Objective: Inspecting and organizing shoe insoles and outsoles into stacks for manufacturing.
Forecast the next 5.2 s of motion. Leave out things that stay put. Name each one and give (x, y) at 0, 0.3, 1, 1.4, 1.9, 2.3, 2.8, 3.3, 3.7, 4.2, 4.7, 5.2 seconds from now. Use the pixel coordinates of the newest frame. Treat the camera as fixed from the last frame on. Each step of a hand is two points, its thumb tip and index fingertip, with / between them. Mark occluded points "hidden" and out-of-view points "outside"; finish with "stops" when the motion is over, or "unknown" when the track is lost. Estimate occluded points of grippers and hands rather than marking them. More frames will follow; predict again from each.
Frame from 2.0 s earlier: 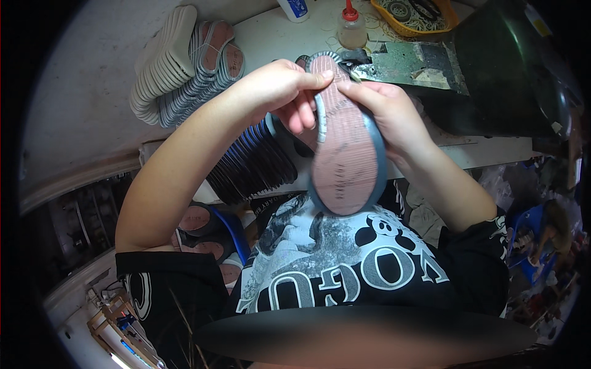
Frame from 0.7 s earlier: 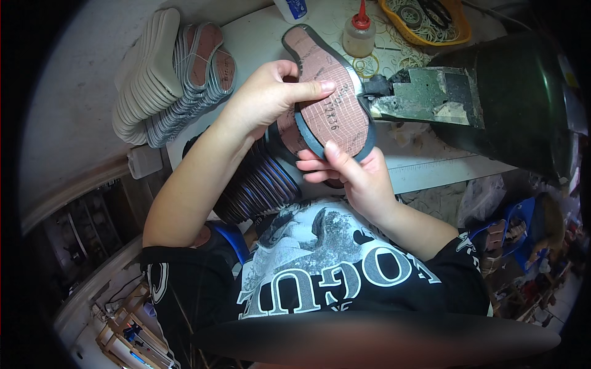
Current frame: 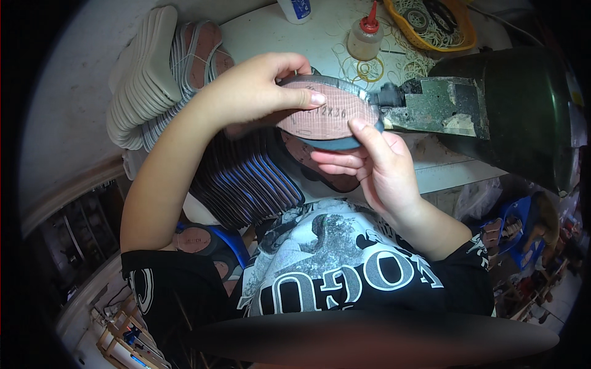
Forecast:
pink insole with gray folded edge: (309, 113) (315, 165) (380, 168) (336, 164) (287, 150) (294, 148) stops
pink insole with gray folded edge: (309, 159) (309, 159) (309, 159) (309, 159) (325, 136) (342, 162) (321, 161) (329, 174) (319, 134) (332, 116) (340, 100) (334, 94)
left hand: (319, 103)/(306, 92) (326, 113)/(300, 119) (319, 103)/(306, 121) (307, 32)/(300, 59) (303, 148)/(278, 119) (305, 143)/(281, 114) (286, 130)/(301, 106) (320, 151)/(322, 118) (304, 98)/(301, 80) (312, 57)/(311, 49) (323, 32)/(323, 41) (330, 99)/(325, 66)
right hand: (361, 118)/(328, 125) (357, 105)/(329, 111) (355, 151)/(343, 148) (346, 129)/(335, 145) (332, 135)/(341, 123) (383, 185)/(386, 181) (369, 190)/(332, 160) (343, 195)/(335, 185) (343, 139)/(337, 146) (362, 159)/(345, 158) (357, 155)/(337, 162) (349, 118)/(323, 126)

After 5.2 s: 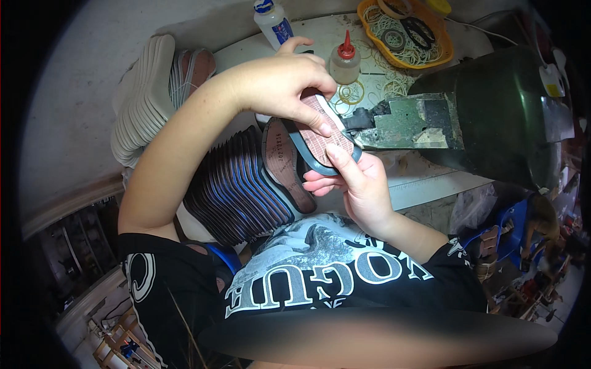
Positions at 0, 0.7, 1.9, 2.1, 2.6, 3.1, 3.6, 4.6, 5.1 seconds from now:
pink insole with gray folded edge: (321, 129) (292, 150) (326, 140) (323, 137) (322, 127) (302, 130) (327, 163) (281, 154) (295, 131)
left hand: (318, 134)/(313, 104) (313, 132)/(293, 126) (313, 82)/(301, 103) (323, 132)/(321, 114) (326, 121)/(328, 73) (307, 121)/(289, 110) (334, 130)/(312, 151) (257, 127)/(260, 133) (306, 169)/(293, 142)
right hand: (334, 149)/(313, 157) (341, 137)/(318, 150) (332, 168)/(323, 161) (330, 151)/(321, 146) (332, 159)/(318, 161) (341, 133)/(321, 142) (325, 175)/(324, 153) (297, 196)/(306, 200) (302, 195)/(291, 186)

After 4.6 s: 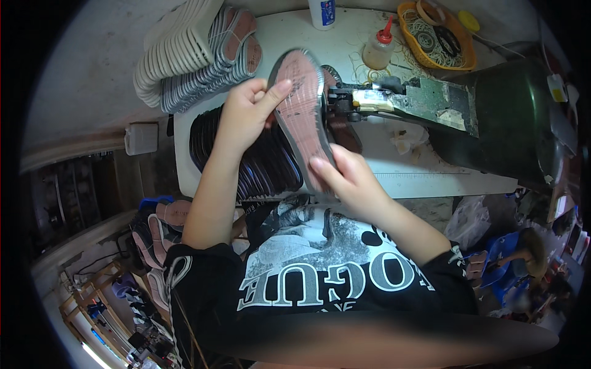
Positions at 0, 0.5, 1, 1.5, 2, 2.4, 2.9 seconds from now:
pink insole with gray folded edge: (303, 120) (315, 110) (306, 118) (296, 122) (313, 130) (325, 148) (324, 156)
left hand: (286, 87)/(284, 97) (318, 149)/(310, 119) (290, 144)/(283, 122) (281, 147)/(274, 127) (292, 144)/(279, 119) (301, 148)/(286, 121) (303, 145)/(282, 123)
right hand: (314, 163)/(320, 173) (318, 163)/(308, 152) (314, 159)/(323, 119) (295, 154)/(303, 122) (316, 152)/(326, 136) (338, 182)/(343, 151) (331, 182)/(328, 179)

